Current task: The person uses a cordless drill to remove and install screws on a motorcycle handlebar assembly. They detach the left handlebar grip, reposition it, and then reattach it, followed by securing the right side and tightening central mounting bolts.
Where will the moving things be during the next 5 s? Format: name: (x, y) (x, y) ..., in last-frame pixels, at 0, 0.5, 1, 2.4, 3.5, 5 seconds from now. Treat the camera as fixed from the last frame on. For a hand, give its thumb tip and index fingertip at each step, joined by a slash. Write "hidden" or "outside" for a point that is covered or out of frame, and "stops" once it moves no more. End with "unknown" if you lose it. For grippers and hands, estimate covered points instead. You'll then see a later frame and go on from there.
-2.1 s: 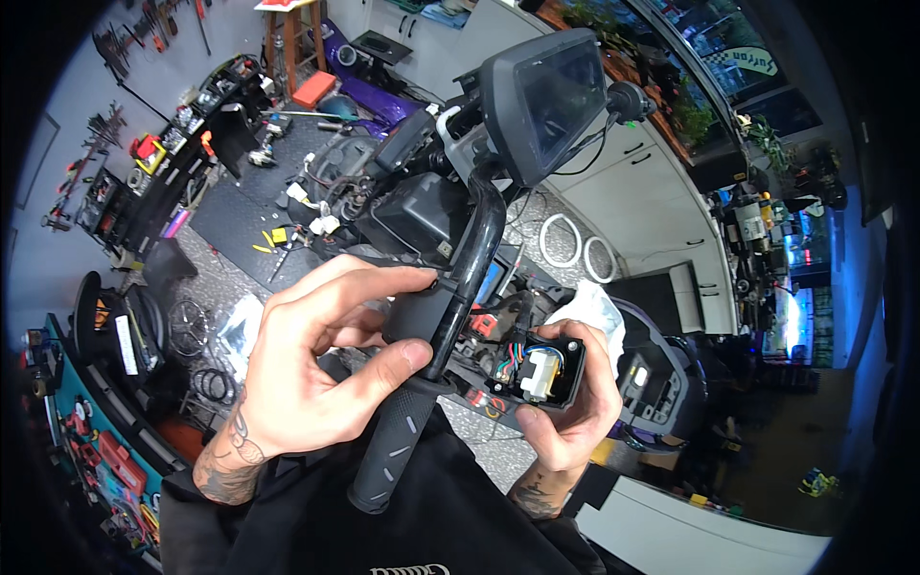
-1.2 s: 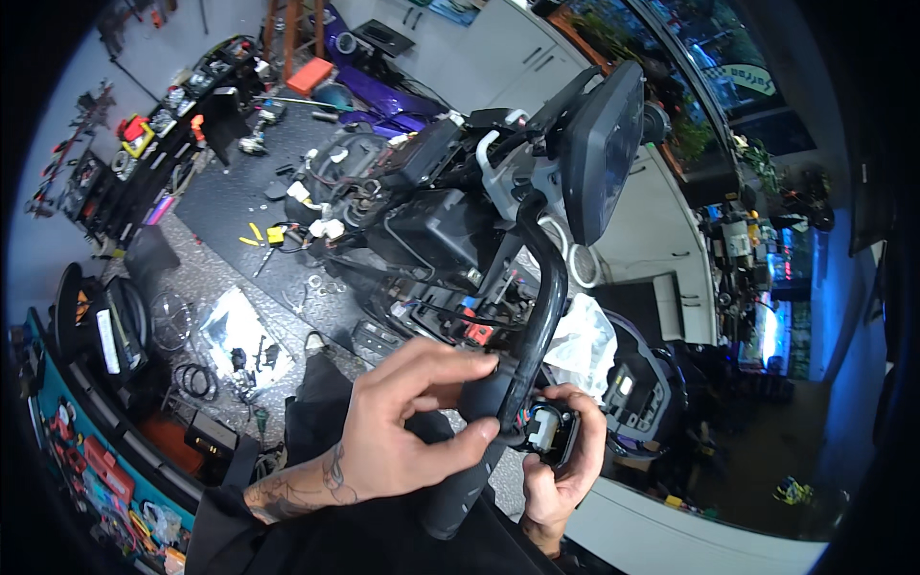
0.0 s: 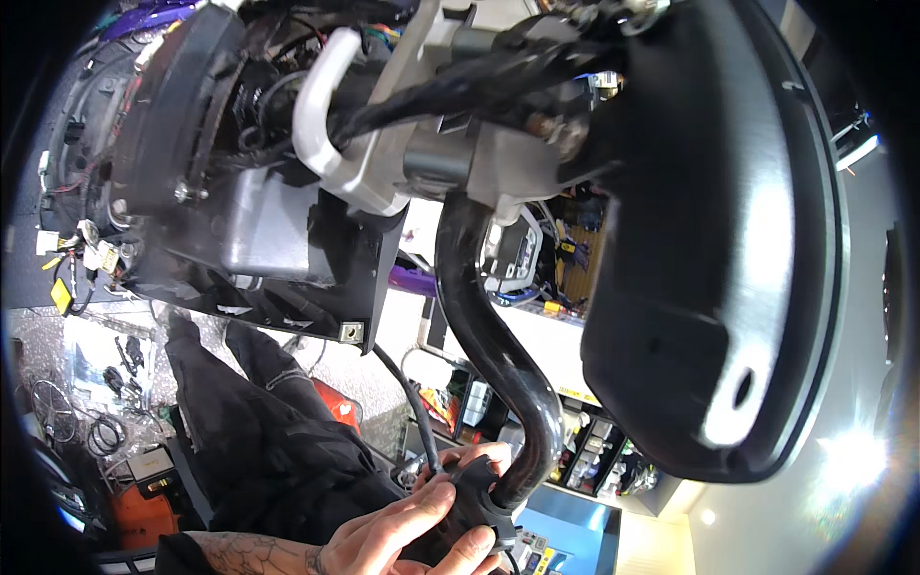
black switch housing cover half: (469, 506) (465, 511) (419, 496) (448, 497) (459, 504) (435, 501)
black switch housing half with buttons and wires: (500, 533) (469, 493) (509, 441) (506, 462) (496, 485) (484, 504)
left hand: (453, 529)/(471, 528) (470, 526)/(455, 502) (422, 514)/(402, 487) (454, 510)/(441, 478) (456, 524)/(445, 488) (446, 503)/(429, 464)
right hand: (446, 551)/(460, 484) (428, 536)/(452, 472) (491, 469)/(535, 405) (469, 492)/(516, 451) (480, 494)/(515, 476) (439, 517)/(486, 487)

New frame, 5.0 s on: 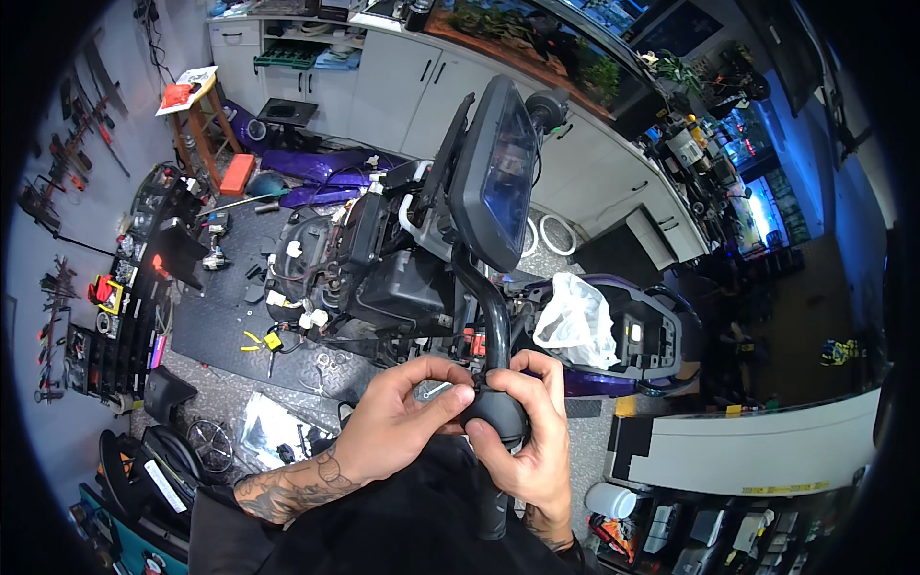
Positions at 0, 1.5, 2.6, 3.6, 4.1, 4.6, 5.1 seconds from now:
red and black cordless drill: (476, 342) (476, 342) (823, 104) (270, 261) (292, 269) (278, 283) (289, 284)
black switch housing cover half: (467, 407) (430, 416) (482, 392) (503, 386) (514, 399) (507, 386) (521, 402)
black switch housing half with buttons and wires: (502, 417) (450, 418) (513, 380) (521, 384) (530, 399) (522, 383) (536, 401)
left hand: (468, 397)/(468, 380) (457, 433)/(385, 391) (543, 402)/(493, 367) (542, 401)/(476, 371) (541, 404)/(485, 379) (544, 403)/(486, 373) (549, 406)/(496, 382)
right hand: (471, 428)/(489, 378) (470, 384)/(480, 371) (796, 176)/(823, 69) (292, 211)/(218, 231) (298, 218)/(230, 246) (294, 227)/(229, 255) (294, 235)/(236, 257)

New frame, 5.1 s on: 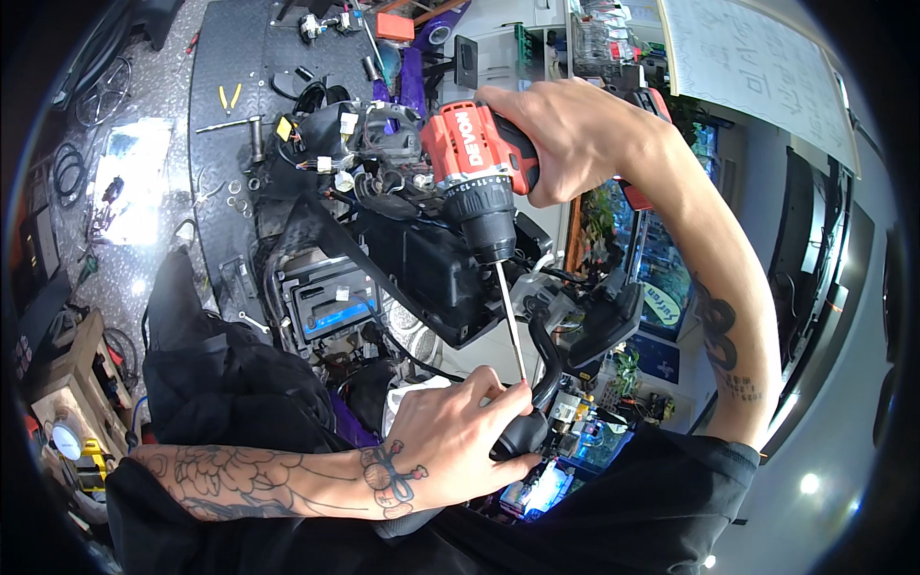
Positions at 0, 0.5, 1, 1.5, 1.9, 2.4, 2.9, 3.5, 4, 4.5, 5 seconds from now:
red and black cordless drill: (473, 162) (449, 154) (437, 164) (430, 159) (432, 166) (443, 150) (449, 155) (428, 173) (415, 183) (423, 169) outside
black switch housing cover half: (516, 430) (511, 418) (508, 419) (513, 417) (517, 416) (522, 411) (523, 420) (521, 416) (520, 414) (518, 417) (492, 399)
black switch housing half with buttons and wires: (533, 437) (527, 429) (524, 430) (525, 426) (531, 424) (538, 417) (539, 427) (536, 423) (535, 421) (532, 424) (508, 418)
left hand: (532, 448)/(517, 403) (525, 449)/(510, 405) (525, 448)/(510, 397) (528, 441)/(511, 395) (528, 441)/(511, 394) (534, 438)/(513, 391) (532, 442)/(514, 394) (535, 435)/(511, 390) (528, 436)/(507, 392) (529, 439)/(510, 390) (484, 403)/(462, 334)
right hand: (537, 166)/(483, 92) (522, 170)/(480, 110) (513, 179)/(460, 117) (504, 169)/(448, 115) (486, 189)/(456, 146) (506, 167)/(492, 137) (515, 179)/(451, 143) (506, 181)/(456, 139) (495, 190)/(446, 152) (458, 210)/(394, 160) (550, 53)/outside

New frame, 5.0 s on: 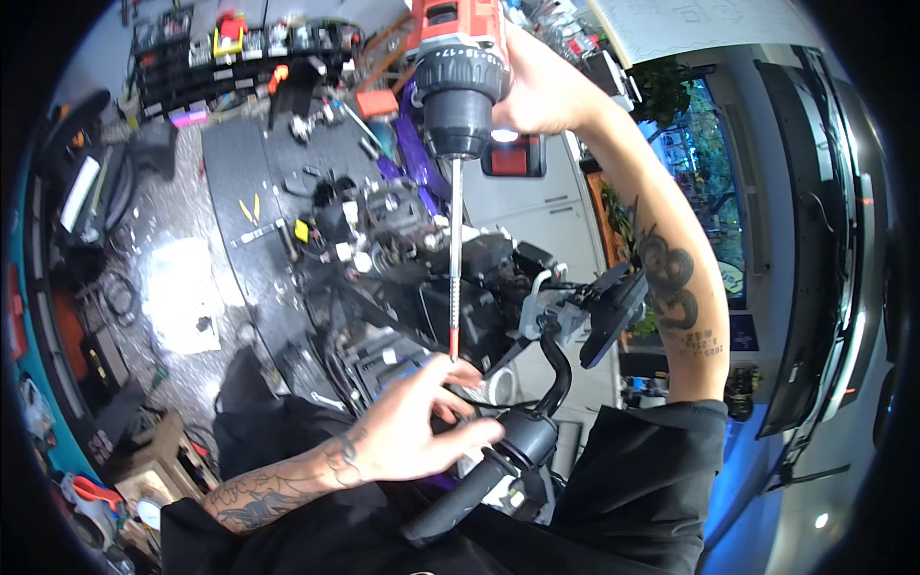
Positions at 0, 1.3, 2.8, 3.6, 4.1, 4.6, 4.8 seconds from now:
red and black cordless drill: (460, 57) (411, 418) (293, 274) (313, 404) (321, 391) (327, 386) (330, 381)
black switch housing cover half: (519, 430) (519, 430) (519, 430) (524, 458) (526, 468) stops
black switch housing half with buttons and wires: (539, 444) (539, 444) (539, 444) (558, 476) (559, 483) stops
left hand: (492, 426)/(469, 371) (371, 407)/(374, 389) (326, 343)/(342, 294) (295, 427)/(325, 396) (303, 416)/(335, 392) (307, 405)/(337, 388) (308, 401)/(336, 386)
right hand: (468, 118)/(431, 54) (483, 424)/(477, 388) (540, 376)/(641, 318) (558, 447)/(547, 434) stops

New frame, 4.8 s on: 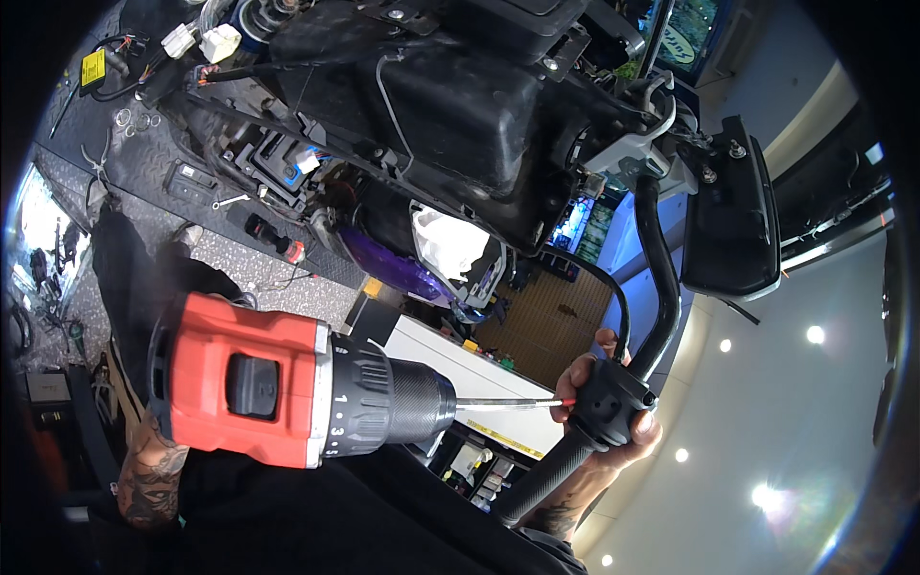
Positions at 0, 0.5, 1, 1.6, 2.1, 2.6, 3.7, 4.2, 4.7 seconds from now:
red and black cordless drill: (285, 385) (287, 428) (300, 475) (316, 436) (300, 435) (299, 343) (414, 319) (385, 333) (365, 399)
black switch housing cover half: (597, 401) (599, 404) (599, 411) (593, 405) (591, 408) (612, 379) (524, 447) (587, 369) (583, 377)
black switch housing half with buttons and wires: (627, 413) (630, 414) (629, 422) (623, 412) (621, 415) (640, 395) (543, 460) (609, 384) (604, 391)
left hand: (291, 455)/(306, 397) (298, 470)/(310, 416) (300, 448)/(309, 396) (297, 452)/(316, 369) (303, 451)/(326, 333) (325, 480)/(278, 307) (381, 408)/(377, 352) (385, 411)/(374, 390) (389, 454)/(392, 428)
right hand: (650, 421)/(601, 330) (652, 422)/(601, 333) (652, 421)/(601, 337) (642, 420)/(589, 338) (634, 424)/(588, 340) (670, 407)/(611, 325) (729, 402)/(750, 316) (671, 354)/(622, 297) (664, 365)/(611, 313)

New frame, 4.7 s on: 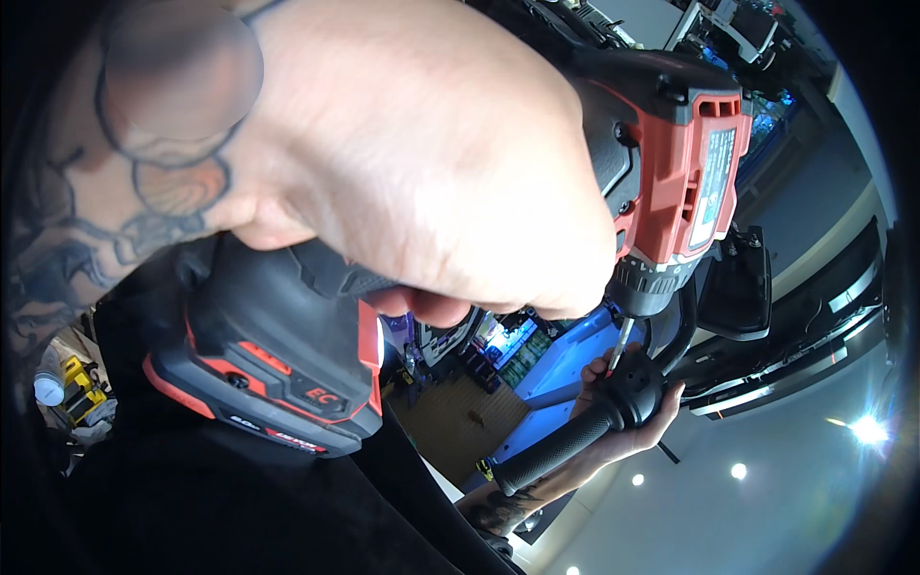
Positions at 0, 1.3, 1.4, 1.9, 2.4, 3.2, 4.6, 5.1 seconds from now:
red and black cordless drill: (661, 172) (462, 166) (459, 150) (383, 79) (440, 104) (510, 100) (387, 144) (420, 128)
black switch housing cover half: (625, 387) (546, 377) (538, 372) (516, 367) (510, 373) hidden (518, 395) (514, 391)
black switch housing half with buttons and wires: (645, 401) (566, 402) (558, 399) (532, 394) (527, 399) hidden (538, 423) (534, 419)
left hand: (575, 316)/(567, 293) (436, 299)/(420, 264) (429, 289)/(418, 268) (367, 203)/(403, 179) (458, 157)/(500, 149) (400, 162)/(450, 121) (401, 141)/(446, 127) (427, 164)/(469, 146)
right hand: (689, 391)/(639, 347) (637, 385)/(601, 345) (636, 383)/(601, 347) (636, 379)/(616, 354) (640, 391)/(606, 355) (657, 310)/(613, 239) (649, 394)/(600, 338) (643, 402)/(599, 338)

